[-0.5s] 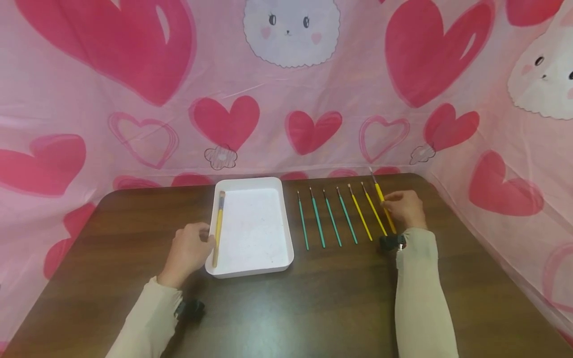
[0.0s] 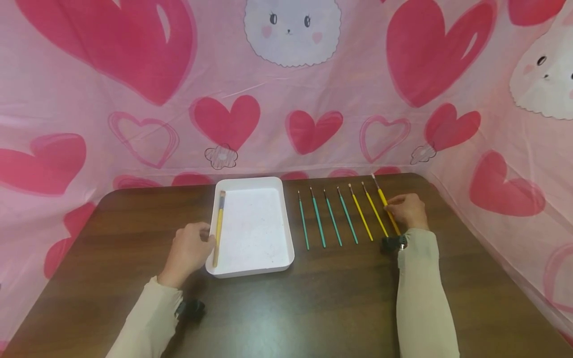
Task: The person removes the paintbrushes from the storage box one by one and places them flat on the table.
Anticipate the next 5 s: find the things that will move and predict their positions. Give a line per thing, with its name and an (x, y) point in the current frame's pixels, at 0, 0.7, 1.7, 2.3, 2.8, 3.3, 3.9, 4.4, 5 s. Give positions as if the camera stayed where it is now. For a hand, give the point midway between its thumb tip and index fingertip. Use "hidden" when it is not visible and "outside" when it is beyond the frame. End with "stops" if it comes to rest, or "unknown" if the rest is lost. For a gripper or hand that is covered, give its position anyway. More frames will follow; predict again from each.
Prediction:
thick yellow paintbrush with silver ferrule: (218, 228) (218, 228) (218, 228) (218, 228) (218, 228) (218, 228) (222, 229) (235, 226) (261, 210)
right hand: (390, 207) (392, 208) (336, 196) (285, 201) (245, 212) (222, 223) (220, 227) (229, 224) (258, 210)

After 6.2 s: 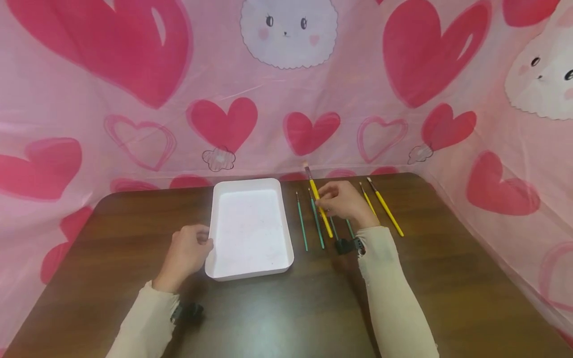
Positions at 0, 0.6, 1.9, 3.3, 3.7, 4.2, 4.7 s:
thick yellow paintbrush with silver ferrule: (319, 201) (336, 198) (366, 198) (395, 200) (399, 203) (399, 205) hidden
right hand: (317, 200) (334, 197) (367, 198) (398, 201) (403, 204) (404, 207) unknown

